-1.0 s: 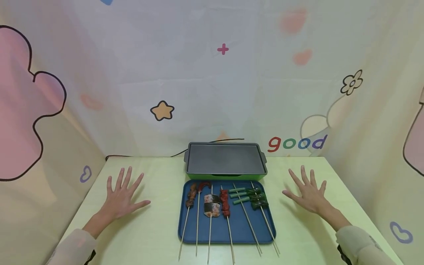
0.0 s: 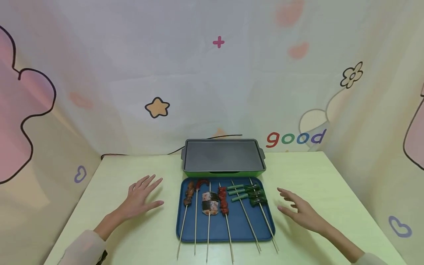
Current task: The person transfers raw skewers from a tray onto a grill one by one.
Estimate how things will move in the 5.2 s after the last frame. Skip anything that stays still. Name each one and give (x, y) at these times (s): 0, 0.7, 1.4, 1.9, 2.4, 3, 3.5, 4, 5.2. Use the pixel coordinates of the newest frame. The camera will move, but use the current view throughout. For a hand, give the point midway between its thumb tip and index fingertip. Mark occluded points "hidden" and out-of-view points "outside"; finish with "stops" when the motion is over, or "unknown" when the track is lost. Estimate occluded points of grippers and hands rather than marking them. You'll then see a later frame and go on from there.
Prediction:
dark green pepper skewer: (257, 197) (257, 197) (257, 197) (258, 197) (258, 195) (258, 178) (256, 163) (254, 156) (252, 154)
left hand: (168, 187) (178, 185) (184, 194) stops
right hand: (274, 193) (271, 218) (268, 228) (271, 230) (275, 232) (272, 216) (266, 196) (261, 186) (259, 181)

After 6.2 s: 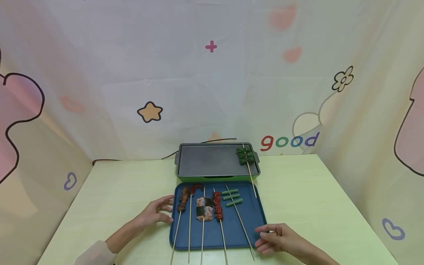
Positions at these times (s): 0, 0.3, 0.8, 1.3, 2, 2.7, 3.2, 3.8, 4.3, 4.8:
green bean skewer: (233, 199) (233, 199) (232, 200) (232, 199) (231, 188) (229, 161) stops
right hand: (256, 226) (251, 233) (244, 239) (247, 240) (247, 234) (239, 198) (236, 191) (236, 187) (238, 195) (234, 229)

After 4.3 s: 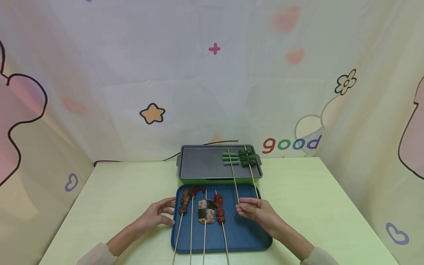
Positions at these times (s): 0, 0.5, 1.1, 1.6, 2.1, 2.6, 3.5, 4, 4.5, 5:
red meat skewer: (220, 210) (220, 210) (220, 210) (220, 210) (221, 210) (220, 203) (216, 165) (217, 161) (218, 156) (219, 158)
right hand: (240, 197) (236, 232) (231, 248) (230, 249) (233, 248) (233, 245) (223, 199) (223, 186) (225, 181) (226, 187)

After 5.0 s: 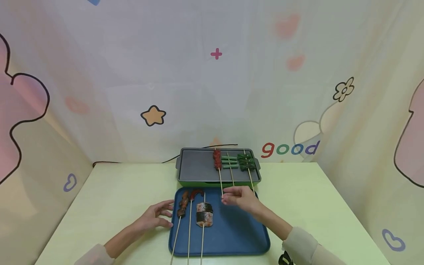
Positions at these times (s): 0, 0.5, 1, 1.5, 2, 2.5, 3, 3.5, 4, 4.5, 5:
brown meat skewer: (183, 205) (183, 205) (183, 205) (183, 205) (183, 205) (183, 205) (183, 204) (176, 201) (162, 186) (171, 167) (184, 159)
left hand: (179, 206) (178, 206) (179, 206) (178, 208) (176, 225) (179, 242) (179, 245) (173, 245) (168, 226) (177, 205) (185, 189)
right hand: (225, 190) (249, 194) (264, 197) (259, 199) stops

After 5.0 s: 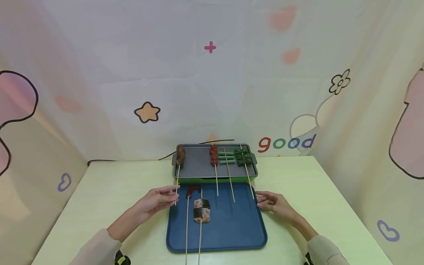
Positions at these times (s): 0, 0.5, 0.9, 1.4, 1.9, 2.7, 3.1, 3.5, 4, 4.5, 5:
curved red sausage skewer: (189, 192) (189, 192) (189, 192) (189, 192) (189, 192) (190, 191) (189, 192) (193, 185) (195, 177) (193, 160) (191, 146)
left hand: (182, 186) (184, 185) (181, 198) (182, 244) (190, 244) (189, 238) (190, 240) (190, 242) (192, 234) (192, 212) (192, 185)

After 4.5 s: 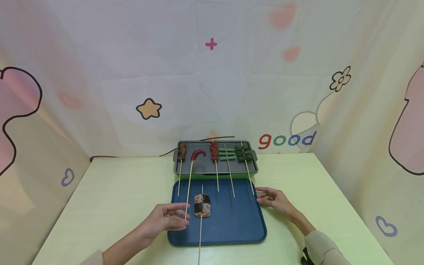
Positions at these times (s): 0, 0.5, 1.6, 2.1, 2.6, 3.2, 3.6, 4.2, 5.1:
curved red sausage skewer: (194, 156) (192, 142) (191, 147) stops
seaweed-wrapped fish skewer: (202, 205) (202, 205) (202, 205) (202, 205) (202, 205) (202, 205) (201, 205) (203, 198) (203, 165)
left hand: (192, 207) (193, 180) (189, 183) (191, 229) (200, 240) (202, 238) (201, 238) (201, 237) (204, 197)

